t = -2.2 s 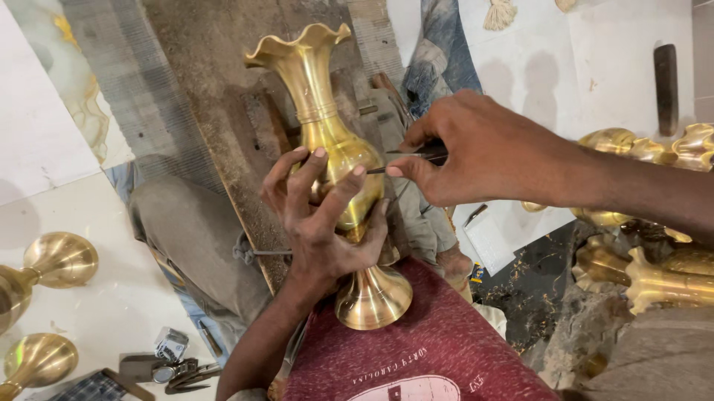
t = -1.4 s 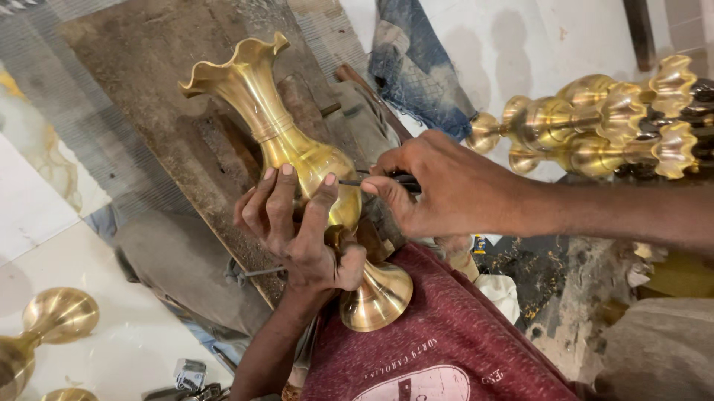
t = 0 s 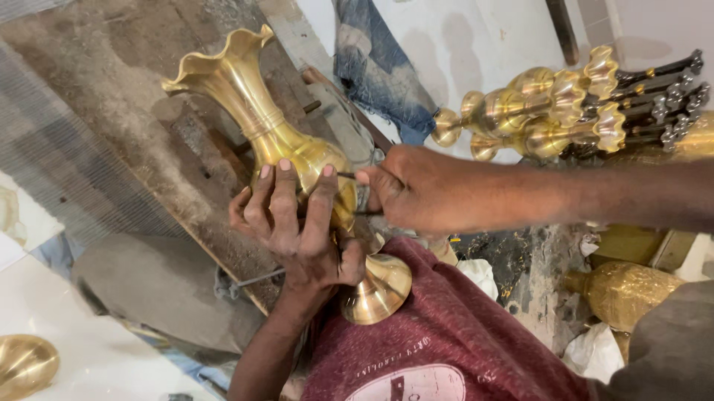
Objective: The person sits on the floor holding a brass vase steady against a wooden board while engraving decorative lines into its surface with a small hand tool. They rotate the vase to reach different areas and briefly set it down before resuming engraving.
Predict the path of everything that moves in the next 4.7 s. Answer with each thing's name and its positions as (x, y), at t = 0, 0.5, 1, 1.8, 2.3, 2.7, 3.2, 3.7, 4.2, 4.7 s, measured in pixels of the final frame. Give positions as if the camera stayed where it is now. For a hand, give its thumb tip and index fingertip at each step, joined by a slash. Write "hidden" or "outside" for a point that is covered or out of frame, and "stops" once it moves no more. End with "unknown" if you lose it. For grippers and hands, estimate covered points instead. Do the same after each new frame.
brass vase with fluted rim: (312, 178) (308, 190) (312, 188) (309, 192) (314, 196) (316, 199) (311, 182) (314, 184) (324, 192) (323, 194)
dark metal divider compass: (363, 189) (433, 111) (413, 175) (406, 178) (407, 184) (418, 168) (415, 153) (403, 151) (398, 184) (393, 187)
left hand: (359, 230)/(328, 168) (349, 216)/(281, 194) (365, 198)/(273, 184) (360, 208)/(262, 191) (361, 209)/(261, 191) (346, 211)/(250, 189) (347, 185)/(268, 174) (356, 182)/(269, 172) (370, 221)/(274, 175) (372, 217)/(275, 173)
right hand: (359, 188)/(403, 224) (454, 95)/(403, 106) (426, 148)/(387, 156) (419, 153)/(374, 159) (419, 185)/(380, 158) (405, 196)/(389, 146) (394, 184)/(368, 118) (394, 180)/(351, 125) (418, 172)/(431, 163) (412, 187)/(414, 162)

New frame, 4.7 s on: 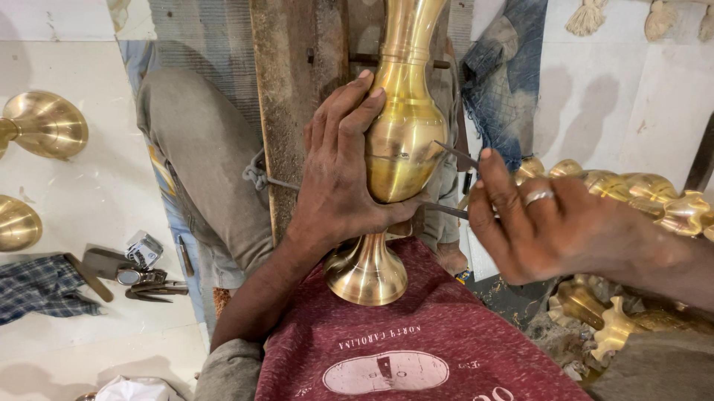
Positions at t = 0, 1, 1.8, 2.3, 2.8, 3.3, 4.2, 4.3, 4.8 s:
dark metal divider compass: (466, 184) (509, 142) (471, 175) (503, 172) (476, 175) (457, 198) (425, 178) (425, 179) (439, 179)
left hand: (427, 198)/(379, 92) (437, 152)/(374, 97) (435, 180)/(380, 97) (436, 179)/(381, 96) (436, 185)/(381, 102) (428, 193)/(376, 101) (421, 205)/(375, 103) stops
right hand: (485, 195)/(504, 173) (505, 177)/(493, 165) (518, 178)/(468, 145) (521, 185)/(488, 155) (531, 206)/(496, 173) (459, 221)/(467, 179) (428, 217)/(433, 196) (425, 219)/(433, 186) (449, 228)/(453, 196)

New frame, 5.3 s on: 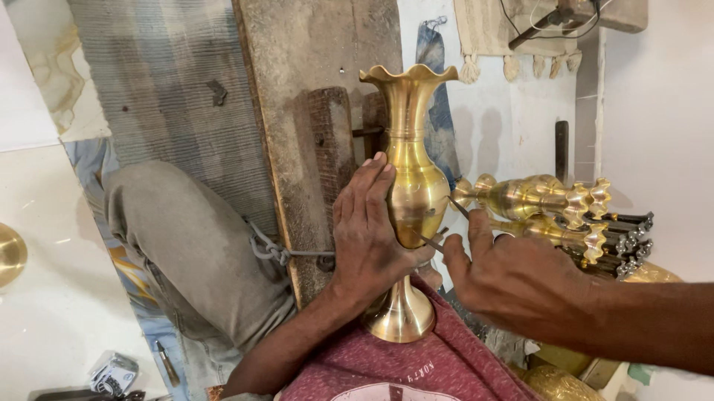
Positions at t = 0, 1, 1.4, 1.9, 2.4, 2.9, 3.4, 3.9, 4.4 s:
brass vase with fluted rim: (414, 197) (412, 199) (408, 203) (408, 202) (406, 201) (401, 204) (400, 205) (397, 203) (390, 209)
dark metal divider compass: (452, 228) (462, 220) (452, 216) (459, 228) (453, 220) (448, 220) (425, 207) (429, 197) hidden
left hand: (429, 245)/(388, 168) (436, 242)/(384, 165) (427, 240)/(386, 167) (427, 244)/(389, 168) (426, 241)/(387, 166) (420, 249)/(377, 169) (418, 249)/(377, 170) (417, 248)/(371, 169) (408, 241)/(379, 189)
right hand: (471, 260)/(448, 225) (459, 274)/(432, 239) (471, 251)/(498, 238) (473, 242)/(485, 231) (475, 234)/(491, 222) (471, 229)/(499, 213) (465, 222)/(480, 188) (459, 185)/(455, 161) (486, 224)/(487, 208)

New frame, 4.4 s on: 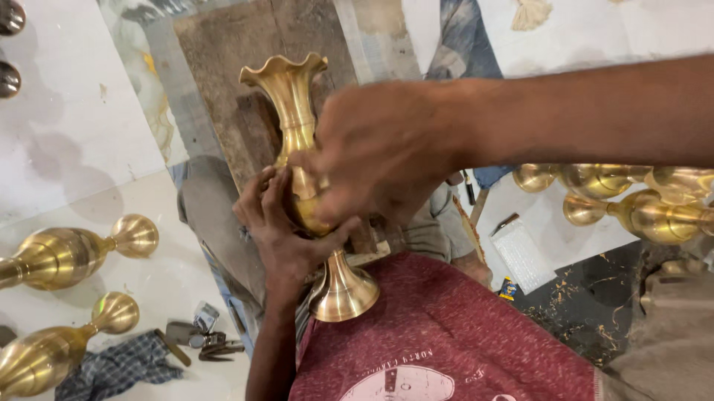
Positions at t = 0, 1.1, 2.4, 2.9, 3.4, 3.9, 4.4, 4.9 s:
brass vase with fluted rim: (307, 192) (327, 195) (328, 216) (262, 240) (176, 249) (126, 311) (94, 333) (110, 314)
dark metal divider compass: hidden (427, 179) (420, 171) (419, 190) (411, 195) (413, 187) (420, 186) (471, 198)
left hand: (350, 222)/(276, 174) (352, 220)/(274, 178) (291, 161)/(285, 116) (144, 213)/(153, 153) (14, 246)/(50, 209) (2, 345)/outside (10, 357)/outside unknown
right hand: (350, 198)/(354, 181) (405, 169)/(420, 143) (405, 175)/(413, 146) (405, 182)/(414, 153) (400, 187)/(408, 156) (403, 181)/(407, 152) (410, 180)/(414, 152) (449, 203)/(465, 180)

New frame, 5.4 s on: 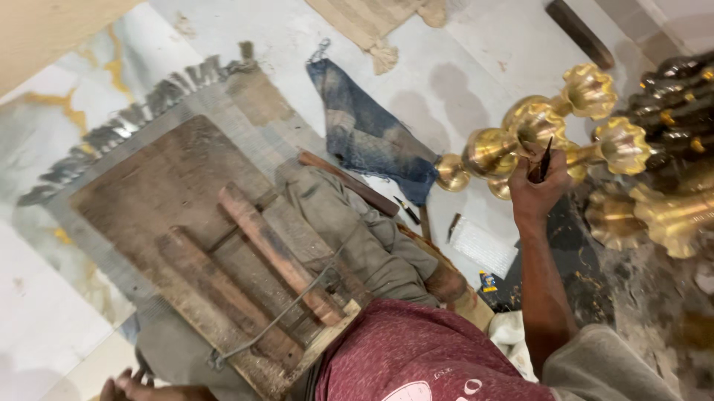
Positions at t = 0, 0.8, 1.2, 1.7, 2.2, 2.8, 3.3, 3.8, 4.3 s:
brass vase with fluted rim: (491, 153) (341, 191) (273, 253) (274, 259) (274, 255) (278, 258) (283, 259) stops
dark metal divider compass: (542, 165) (491, 49) (219, 133) (337, 209) (334, 242) (302, 241) (294, 229) (279, 237) (274, 257)
left hand: (114, 384)/(101, 379) (380, 295)/(272, 235) (317, 312)/(238, 296) (312, 306)/(228, 314) (288, 262)/(208, 254) (276, 264)/(212, 259) (279, 267)/(217, 261) (285, 264)/(216, 258) (306, 283)/(208, 264)
right hand: (526, 146)/(534, 144) (380, 48)/(438, 38) (160, 170)/(187, 145) (329, 229)/(331, 217) (322, 269)/(304, 201) (303, 264)/(265, 216) (303, 261)/(258, 216) (293, 259)/(236, 225) (304, 254)/(264, 267)

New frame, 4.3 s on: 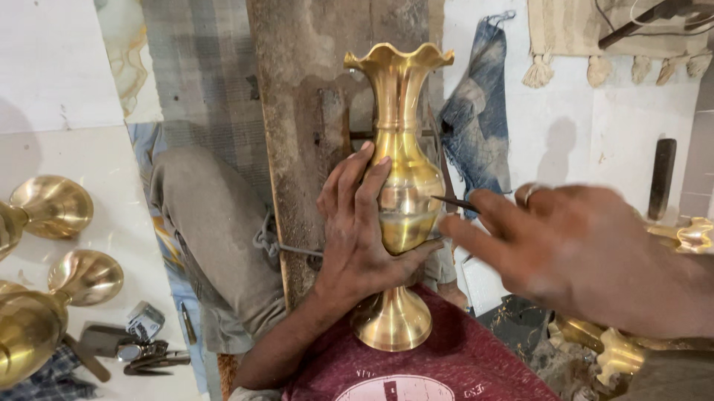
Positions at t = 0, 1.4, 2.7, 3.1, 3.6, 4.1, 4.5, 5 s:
brass vase with fluted rim: (407, 203) (403, 189) (404, 202) (404, 188) (404, 187) (404, 187) (406, 197) (408, 196)
dark metal divider compass: (463, 208) (489, 190) (451, 221) (481, 192) (492, 187) (488, 186) (474, 185) (471, 192)
left hand: (440, 244)/(384, 161) (438, 199)/(380, 158) (432, 252)/(385, 160) (444, 202)/(380, 159) (443, 198)/(380, 161) (442, 197)/(381, 162) (446, 228)/(383, 157) (437, 231)/(387, 164)
right hand: (498, 229)/(450, 211) (497, 217)/(444, 177) (481, 235)/(479, 207) (518, 211)/(460, 182) (513, 212)/(478, 203) (510, 212)/(476, 202) (501, 210)/(494, 219) (500, 181)/(476, 175)

